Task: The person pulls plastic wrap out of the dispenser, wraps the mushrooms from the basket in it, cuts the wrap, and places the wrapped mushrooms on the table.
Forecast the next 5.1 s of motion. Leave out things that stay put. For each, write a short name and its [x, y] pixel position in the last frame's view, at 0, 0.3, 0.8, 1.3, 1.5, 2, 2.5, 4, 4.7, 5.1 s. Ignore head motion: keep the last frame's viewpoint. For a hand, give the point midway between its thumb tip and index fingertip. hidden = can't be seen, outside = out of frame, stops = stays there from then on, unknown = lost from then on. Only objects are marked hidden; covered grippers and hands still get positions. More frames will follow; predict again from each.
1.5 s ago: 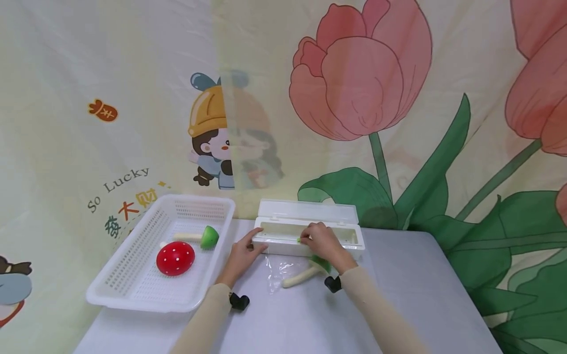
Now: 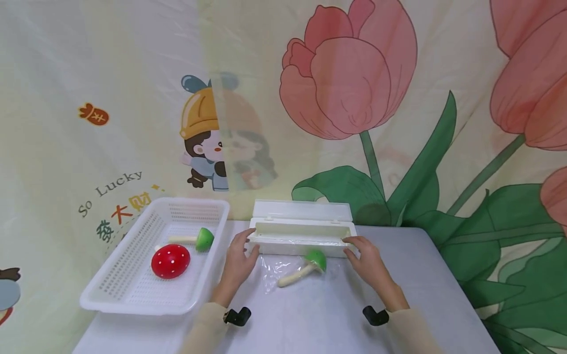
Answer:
green-capped toy mushroom: [306, 267] [306, 267] [306, 268] [307, 273] [308, 278] [303, 288] [299, 289] [303, 297] stops
clear plastic wrap sheet: [299, 270] [299, 270] [299, 270] [302, 271] [303, 273] [303, 280] [300, 284] [302, 294] [299, 291] [299, 291]
left hand: [254, 238] [278, 258] [282, 281] [278, 285] [276, 289] [267, 309] [266, 305] [277, 302] [275, 300] [276, 306]
right hand: [341, 247] [329, 259] [324, 265] [330, 274] [331, 279] [332, 293] [329, 290] [321, 284] stops

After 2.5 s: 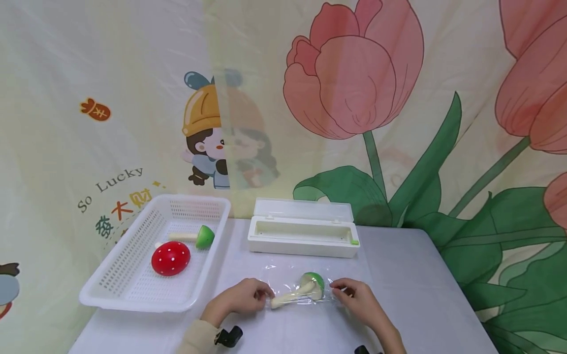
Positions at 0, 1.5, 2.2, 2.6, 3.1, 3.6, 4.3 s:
left hand: [266, 304] [277, 302] [275, 300] [276, 305] [275, 294] stops
right hand: [329, 290] [322, 284] [319, 287] [322, 287] [323, 281] [319, 284] [322, 278]

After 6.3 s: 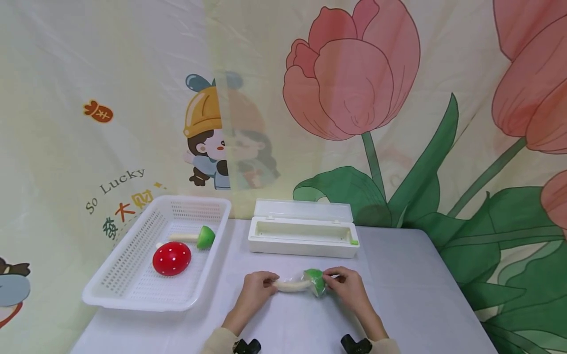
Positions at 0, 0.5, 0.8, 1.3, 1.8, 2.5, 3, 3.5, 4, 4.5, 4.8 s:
green-capped toy mushroom: [303, 284] [303, 281] [303, 281] [306, 282] [310, 282] [329, 281] [349, 278] [365, 266] [380, 258] [388, 252] [395, 249]
clear plastic wrap sheet: [301, 282] [301, 280] [300, 279] [303, 280] [307, 281] [327, 280] [347, 277] [365, 265] [380, 257] [388, 251] [395, 248]
left hand: [275, 286] [275, 286] [276, 286] [279, 282] [282, 285] [296, 282] [318, 286] [339, 281] [358, 278] [368, 272] [375, 271]
right hand: [322, 277] [319, 279] [322, 277] [325, 280] [330, 280] [351, 279] [371, 270] [383, 261] [398, 253] [405, 246] [414, 246]

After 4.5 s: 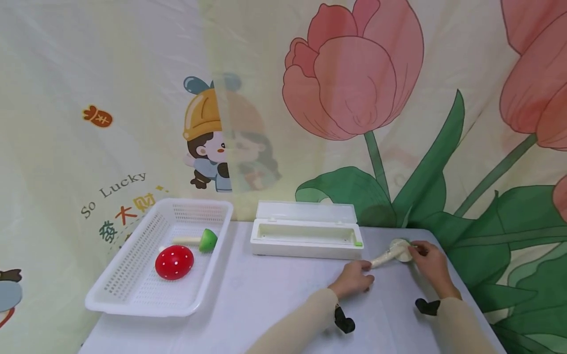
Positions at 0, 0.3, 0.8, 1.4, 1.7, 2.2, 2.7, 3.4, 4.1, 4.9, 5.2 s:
left hand: [372, 274] [379, 274] [378, 282] [333, 259] [310, 237] [293, 229] [289, 227] [289, 231] [286, 231] [291, 230] [291, 231]
right hand: [410, 248] [420, 247] [420, 248] [392, 236] [366, 238] [345, 246] stops

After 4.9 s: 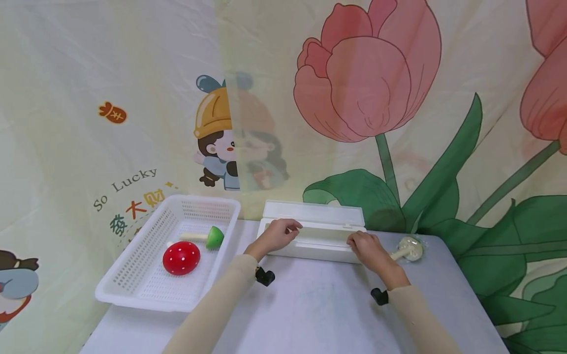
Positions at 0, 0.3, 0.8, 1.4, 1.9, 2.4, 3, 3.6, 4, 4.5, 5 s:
left hand: [298, 231] [298, 232] [297, 232] [305, 240] [299, 242] [291, 239] [286, 235] [287, 235] [288, 235] [289, 235] [285, 240]
right hand: [348, 245] [348, 248] [348, 246] [349, 245] [349, 245] [349, 243] [347, 241] [346, 236] [355, 236] [350, 240] [343, 244]

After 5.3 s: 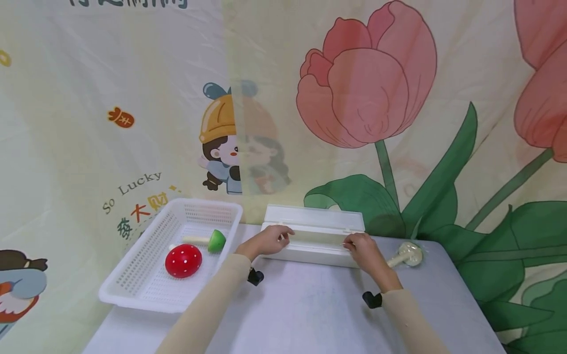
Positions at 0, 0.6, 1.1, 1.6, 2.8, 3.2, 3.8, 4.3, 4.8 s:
right hand: [343, 247] [344, 246] [349, 233] [351, 241] [352, 250] stops

